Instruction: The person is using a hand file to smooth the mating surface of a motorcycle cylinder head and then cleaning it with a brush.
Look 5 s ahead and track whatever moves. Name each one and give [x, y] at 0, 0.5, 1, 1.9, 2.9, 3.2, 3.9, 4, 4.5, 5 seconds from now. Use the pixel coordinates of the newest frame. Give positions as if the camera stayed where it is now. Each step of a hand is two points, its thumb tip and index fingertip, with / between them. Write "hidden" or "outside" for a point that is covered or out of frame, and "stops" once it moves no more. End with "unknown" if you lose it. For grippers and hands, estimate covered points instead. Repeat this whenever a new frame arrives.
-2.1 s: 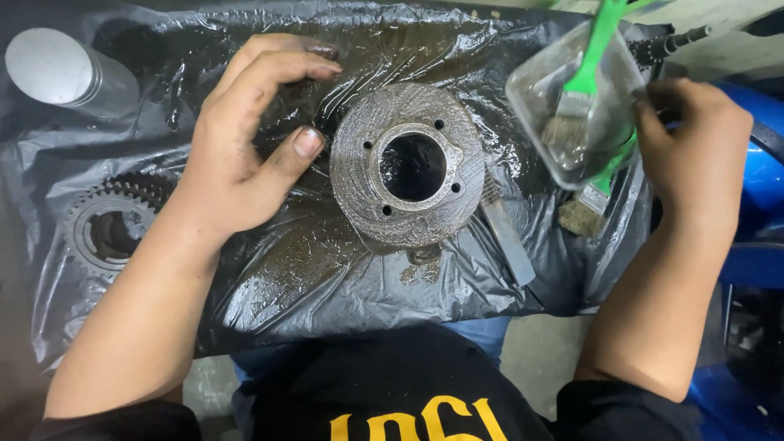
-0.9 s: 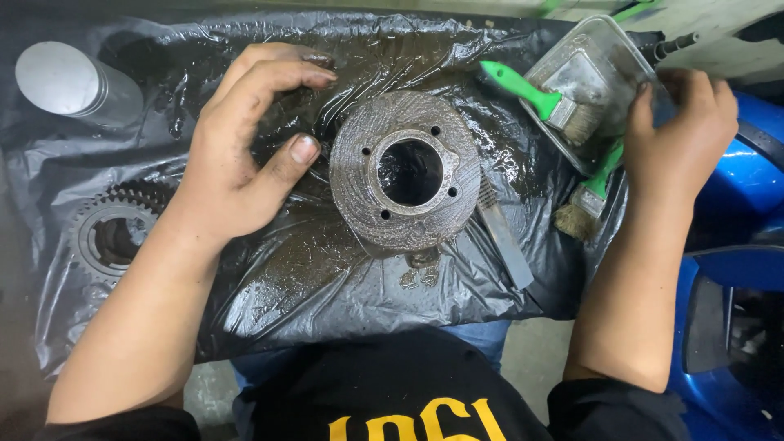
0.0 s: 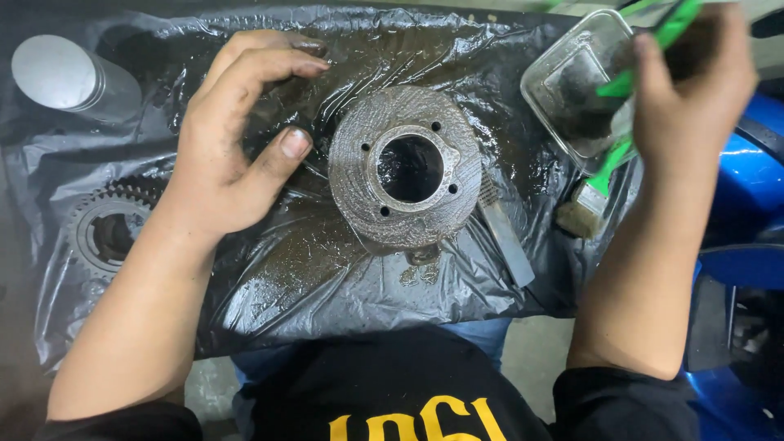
green-handled paintbrush: [643, 64] [640, 101] [634, 100] stops
long flat wire brush: [503, 233] [503, 233] [503, 233] [503, 233] [542, 181] [586, 164] [507, 221] [505, 220] [516, 215] [558, 178]
left hand: [302, 131]/[314, 70] [294, 131]/[312, 70] [296, 134]/[313, 74] [306, 129]/[315, 76] [319, 172]/[319, 107] [339, 181]/[316, 81] [362, 31]/[430, 53] [363, 33]/[434, 57] [346, 30]/[422, 66] [282, 47]/[378, 87]
right hand: [642, 38]/[672, 29] [677, 61]/[708, 62] [660, 63]/[685, 75] [568, 173]/[582, 162] [572, 225]/[574, 202] [570, 221]/[569, 227] [416, 264]/[457, 251] [416, 264]/[458, 250] [425, 261]/[478, 237] [468, 231]/[529, 212]

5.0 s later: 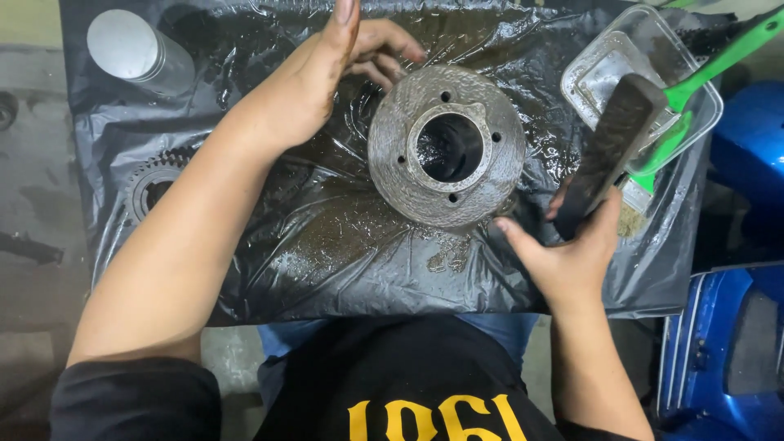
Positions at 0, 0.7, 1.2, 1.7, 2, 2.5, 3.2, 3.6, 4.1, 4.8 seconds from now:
long flat wire brush: [606, 157] [630, 69] [659, 65] [667, 106] [667, 89] [561, 128] [520, 121] [520, 112] [527, 115] [557, 102]
left hand: [338, 10]/[423, 63] [305, 122]/[381, 111] [255, 108]/[367, 102] [147, 35]/[303, 20] [248, 91]/[332, 42] [407, 249]/[408, 99] [416, 243]/[393, 107] [417, 244]/[388, 114] stops
right hand: [501, 218]/[568, 201] [540, 140]/[615, 116] [642, 114]/[614, 94] [651, 130]/[626, 104] [626, 122]/[627, 84] [599, 93]/[582, 78] [542, 68]/[569, 77] [556, 63]/[575, 65] [576, 64]/[579, 68] [605, 64]/[613, 64]

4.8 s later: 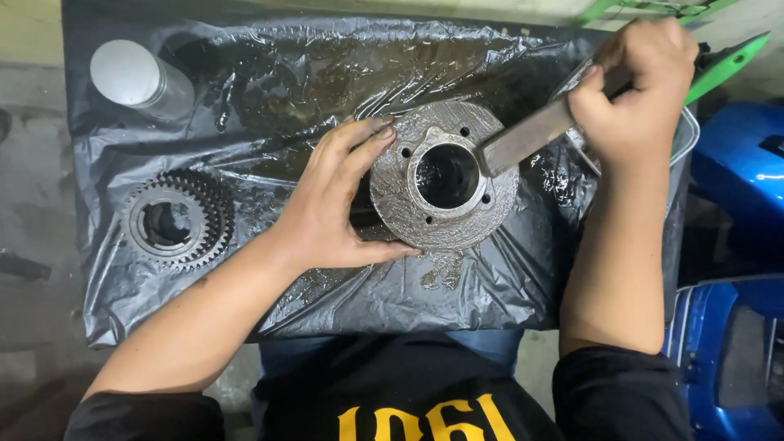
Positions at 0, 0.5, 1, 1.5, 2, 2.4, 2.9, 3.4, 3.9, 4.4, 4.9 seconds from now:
long flat wire brush: [545, 125] [492, 193] [482, 209] [526, 148] [531, 148] [536, 150] [493, 191] [485, 209] [534, 146] [523, 146] [523, 146]
left hand: [413, 255]/[388, 136] [410, 258]/[385, 139] [407, 257]/[385, 140] [408, 255]/[385, 141] [406, 256]/[384, 142] [405, 257]/[385, 142] [405, 260]/[383, 134] [401, 256]/[380, 144] [398, 254]/[374, 141] stops
right hand: [589, 87]/[597, 88] [526, 137]/[536, 141] [514, 152]/[531, 153] [569, 105]/[583, 107] [578, 101]/[596, 107] [582, 104]/[597, 107] [536, 132]/[544, 141] [521, 147]/[534, 154] [573, 69]/[600, 109] [536, 79]/[563, 100] [538, 71]/[555, 105]

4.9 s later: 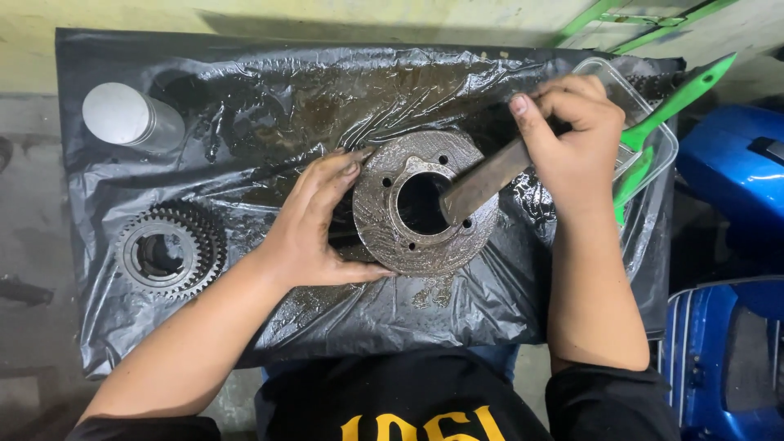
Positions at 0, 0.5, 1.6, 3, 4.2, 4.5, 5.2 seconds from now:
long flat wire brush: [505, 168] [491, 196] [514, 175] [468, 243] [480, 241] [503, 177] [522, 197]
right hand: [515, 97]/[533, 128] [531, 129]/[537, 132] [564, 110]/[566, 94] [485, 181]/[479, 167] [497, 173]/[495, 160] [559, 115]/[564, 110] [573, 125]/[569, 115]

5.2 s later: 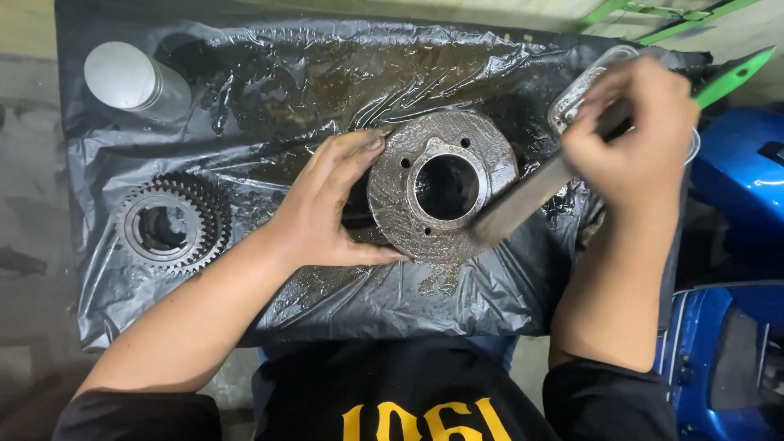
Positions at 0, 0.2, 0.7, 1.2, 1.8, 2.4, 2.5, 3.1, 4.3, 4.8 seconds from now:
long flat wire brush: [539, 187] [506, 214] [489, 236] [493, 231] [539, 187] [486, 209] [490, 198] [522, 137] [530, 132] [496, 171]
right hand: [599, 115]/[596, 104] [551, 148]/[548, 136] [509, 162]/[516, 155] [524, 160]/[526, 144] [581, 123]/[582, 105] [542, 134]/[539, 122] [537, 131]/[535, 120] [578, 70]/[584, 54] [582, 67]/[586, 46] [532, 103]/[531, 91]

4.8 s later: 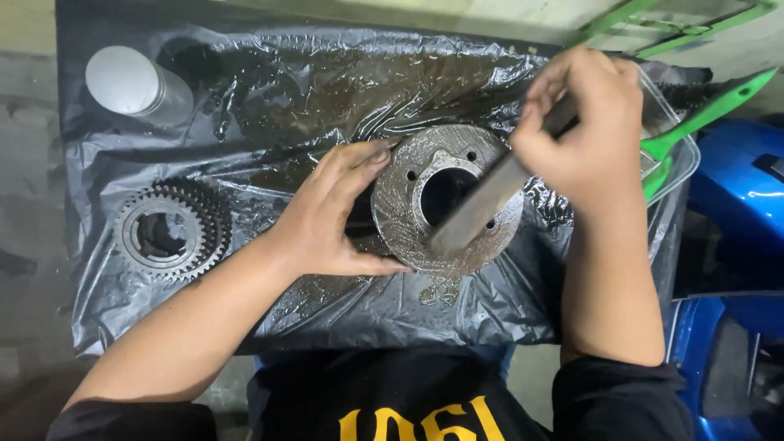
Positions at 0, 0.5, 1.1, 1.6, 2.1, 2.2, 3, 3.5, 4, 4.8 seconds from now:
long flat wire brush: [500, 184] [489, 209] [539, 143] [511, 218] [502, 254] [540, 224] [486, 223] [472, 192] [447, 192] [476, 156]
right hand: [538, 118]/[536, 106] [513, 136]/[512, 123] [587, 79]/[588, 65] [564, 156]/[558, 149] [554, 207]/[559, 192] [597, 176]/[602, 167] [541, 169]/[548, 159] [519, 129]/[526, 117] [492, 123]/[499, 116] [515, 84]/[526, 79]

